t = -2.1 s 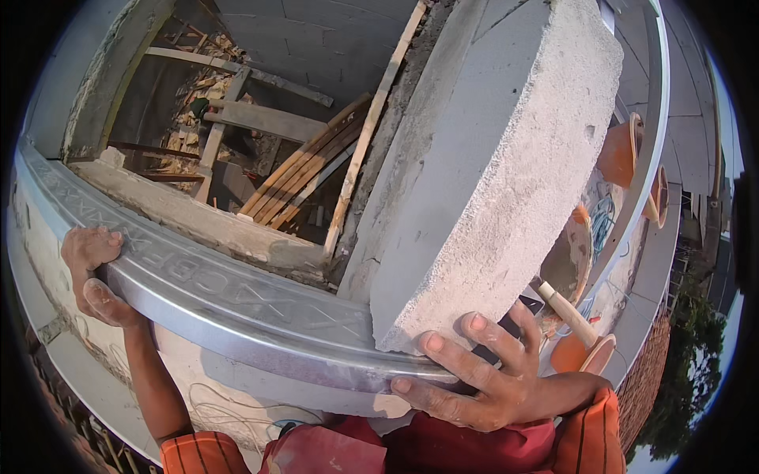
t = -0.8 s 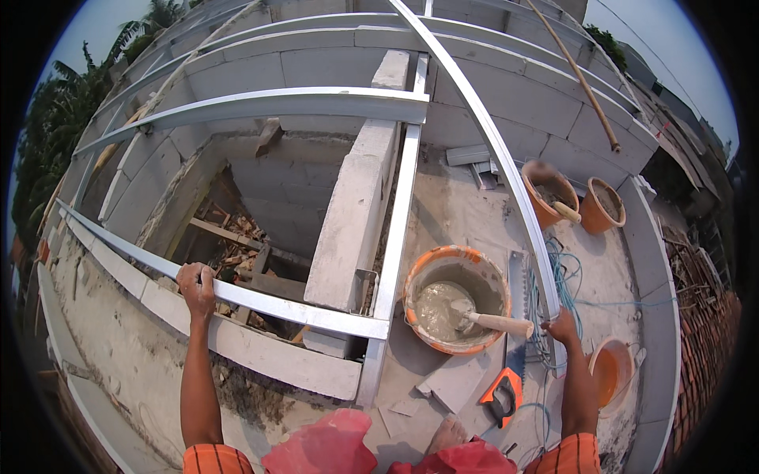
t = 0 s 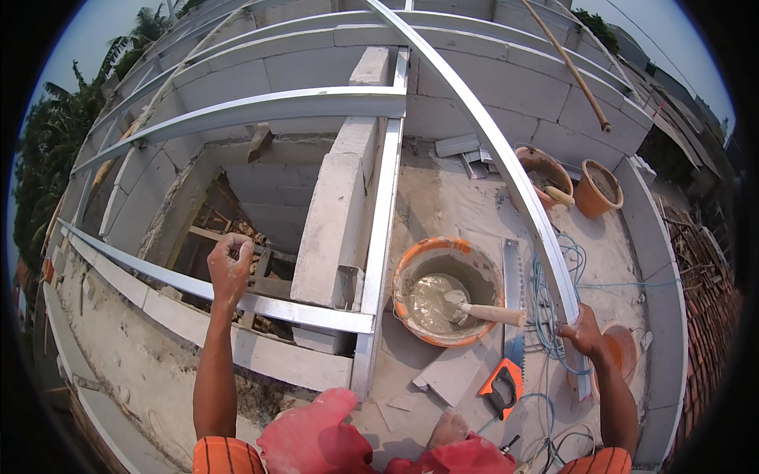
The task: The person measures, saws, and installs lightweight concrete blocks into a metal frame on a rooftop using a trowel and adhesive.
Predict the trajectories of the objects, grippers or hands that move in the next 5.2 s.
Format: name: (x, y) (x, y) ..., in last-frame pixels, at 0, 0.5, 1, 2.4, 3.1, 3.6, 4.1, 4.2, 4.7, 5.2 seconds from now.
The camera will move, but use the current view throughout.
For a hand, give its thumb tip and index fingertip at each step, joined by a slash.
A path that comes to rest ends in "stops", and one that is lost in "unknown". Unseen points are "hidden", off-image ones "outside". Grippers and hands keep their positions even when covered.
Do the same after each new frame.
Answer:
long silver metal channel bundle: (489, 128) (535, 124) (556, 113) (416, 110) (404, 132) (325, 160) (302, 171) (293, 178) (295, 218) (308, 220)
left hand: (248, 244)/(248, 245) (380, 271)/(383, 265) (403, 321)/(409, 313) (405, 347)/(368, 281) (393, 359)/(361, 288) (300, 363)/(278, 298) (283, 371)/(261, 312) (279, 372)/(256, 314) (279, 368)/(261, 317) (282, 344)/(259, 302)
right hand: (560, 332)/(560, 312) (547, 270)/(551, 248) (538, 148)/(567, 140) (363, 209)/(387, 200) (355, 223)/(379, 212) (283, 244)/(313, 236) (266, 267)/(292, 255) (262, 273)/(293, 256) (305, 253)/(311, 255) (342, 306)/(341, 289)

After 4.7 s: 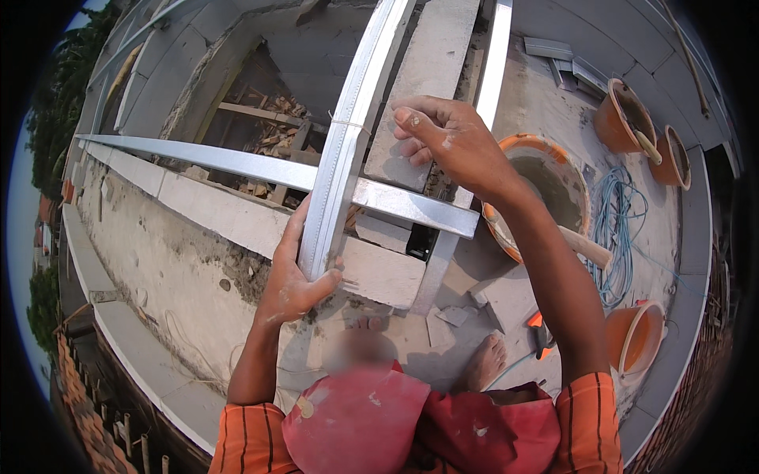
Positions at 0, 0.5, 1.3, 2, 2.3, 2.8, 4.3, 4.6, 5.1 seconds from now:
long silver metal channel bundle: (365, 77) (364, 77) outside outside (382, 6) (390, 18) (383, 32) (377, 42) (377, 42)
left hand: (334, 271)/(313, 198) (347, 241)/(312, 177) (349, 247)/(334, 169) (344, 250)/(339, 163) (344, 254)/(334, 166) (366, 259)/(339, 173) (368, 257)/(340, 170) (346, 234)/(324, 174) (308, 52)/(322, 62)
right hand: (401, 112)/(399, 118) (443, 195)/(441, 170) (421, 216)/(419, 199) (425, 216)/(424, 199) (425, 216)/(423, 198) (428, 214)/(426, 199) (437, 213)/(434, 200) (435, 212)/(433, 199) (471, 30)/(501, 27)

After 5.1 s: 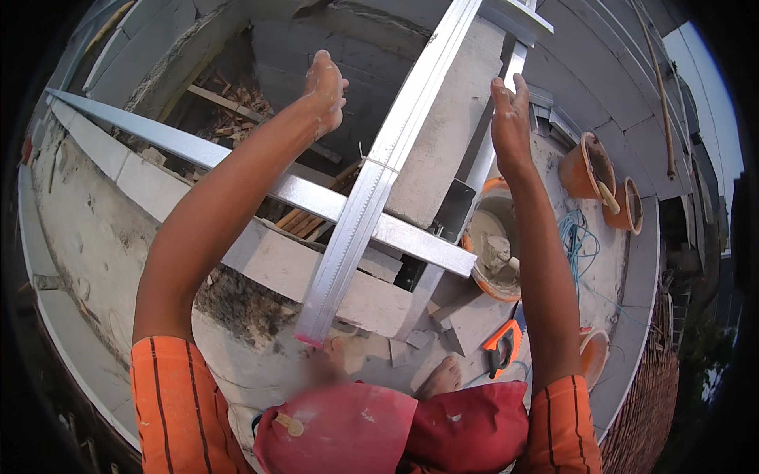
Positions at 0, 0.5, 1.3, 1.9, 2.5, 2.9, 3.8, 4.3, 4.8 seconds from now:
left hand: (322, 53)/(326, 67) (380, 85)/(375, 90) (459, 76)/(452, 77) (453, 87)/(449, 91) (446, 99)/(442, 107) (447, 93)/(442, 102) (440, 92)/(435, 105) (419, 87)/(415, 103) (417, 80)/(413, 89)
right hand: (495, 80)/(515, 79) (467, 72)/(498, 70) (573, 74)/(567, 77) (544, 46)/(537, 46) (507, 6)/(527, 17) (512, 24)/(523, 18) (524, 27)/(550, 4) (507, 41)/(547, 42) (511, 39)/(545, 41)

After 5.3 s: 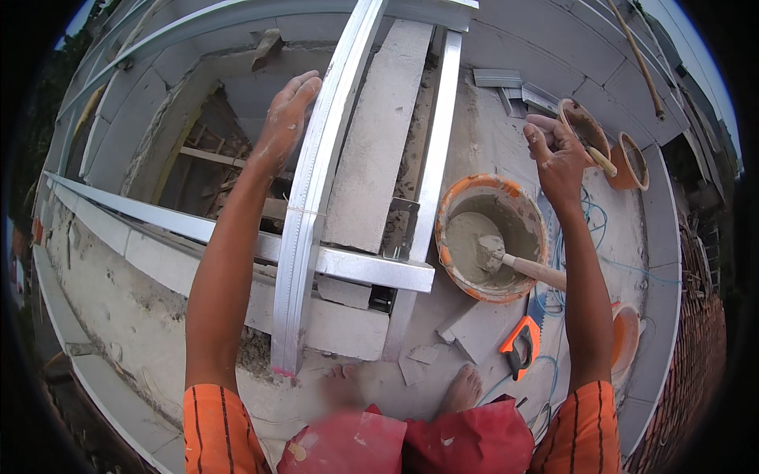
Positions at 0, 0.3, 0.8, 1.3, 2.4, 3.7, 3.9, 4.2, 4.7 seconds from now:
tapered notched concrete block piece: (480, 329) (480, 329) (480, 329) (480, 329) (491, 321) (503, 356) (510, 353) (559, 353) (576, 236)
left hand: (317, 80)/(316, 77) (365, 145)/(323, 97) (349, 147)/(320, 107) (346, 149)/(321, 105) (344, 134)/(301, 91) (502, 335)/(508, 304) (486, 375)/(484, 340) (502, 391)/(497, 347) (584, 290)/(515, 205)
right hand: (527, 131)/(529, 121) (548, 243)/(553, 224) (514, 327)/(517, 317) (448, 340)/(436, 329) (432, 356)/(428, 344) (524, 352)/(498, 334) (532, 369)/(508, 350) (557, 381)/(537, 356) (583, 263)/(559, 220)

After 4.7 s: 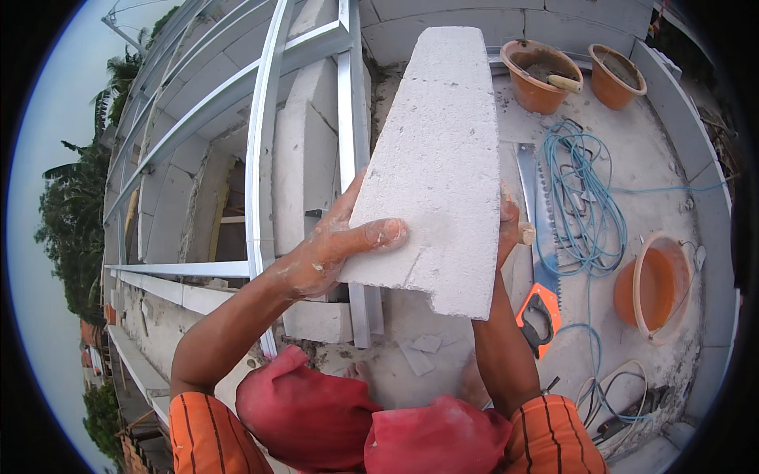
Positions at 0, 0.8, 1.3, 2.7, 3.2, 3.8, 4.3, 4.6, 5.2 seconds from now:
tapered notched concrete block piece: (433, 178) (280, 97) (290, 96) (281, 94) (275, 95) (270, 96) (403, 163) (459, 229) (514, 256)
orange mortar bucket with trowel: (452, 213) (452, 213) (452, 213) (452, 213) (452, 213) (452, 213) (458, 216) (440, 136) (460, 142)
left hand: (400, 230)/(386, 176) (269, 82)/(268, 80) (284, 84)/(278, 89) (274, 86)/(257, 97) (274, 86)/(252, 96) (267, 73)/(252, 60) (352, 201)/(325, 73) (366, 320)/(333, 176) (466, 275)/(467, 208)
right hand: (503, 202)/(454, 168) (360, 258)/(349, 237) (364, 263)/(352, 246) (317, 86)/(319, 86) (309, 84)/(313, 84) (480, 67)/(487, 73) (473, 262)/(468, 251) (462, 201)/(458, 192) (517, 323)/(527, 304)

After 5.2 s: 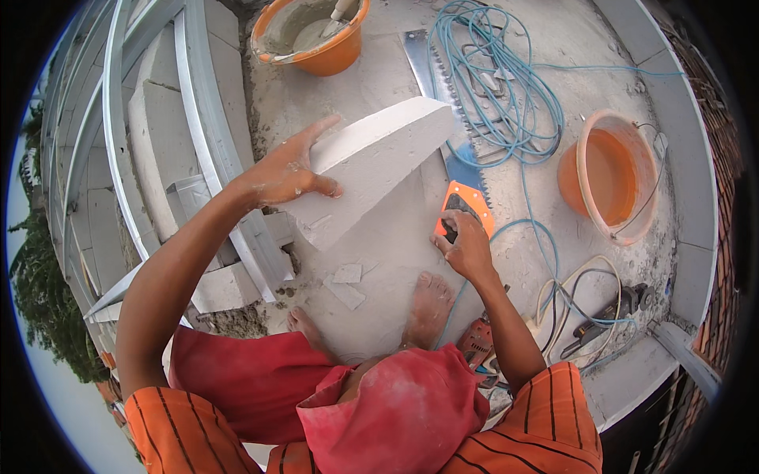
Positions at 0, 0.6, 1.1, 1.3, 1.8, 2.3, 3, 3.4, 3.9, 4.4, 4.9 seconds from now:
tapered notched concrete block piece: (362, 166) (374, 152) (378, 125) (396, 124) (408, 120) (408, 116) (412, 113) (413, 112) (405, 107) (405, 106) (394, 104)
hand saw with orange handle: (454, 148) (509, 164) (446, 216) (453, 216) (449, 218) (452, 218) (452, 198) (463, 225) (466, 223) (466, 218) (456, 198)
left hand: (337, 197)/(331, 119) (331, 161)/(361, 122) (364, 163)/(356, 101) (376, 155)/(375, 94) (383, 152)/(389, 96) (382, 144)/(390, 89) (386, 140)/(396, 91) (383, 138)/(395, 89) (375, 127)/(385, 78) (373, 129)/(384, 86) (364, 122)/(371, 91)
right hand: (441, 230)/(448, 207) (528, 285)/(543, 247) (464, 356)/(485, 327) (462, 358)/(482, 330) (449, 342)/(470, 314) (450, 358)/(476, 331) (456, 293)/(480, 264) (462, 356)/(490, 326) (470, 365)/(497, 332) (475, 350)/(495, 323) (466, 319)/(494, 291)

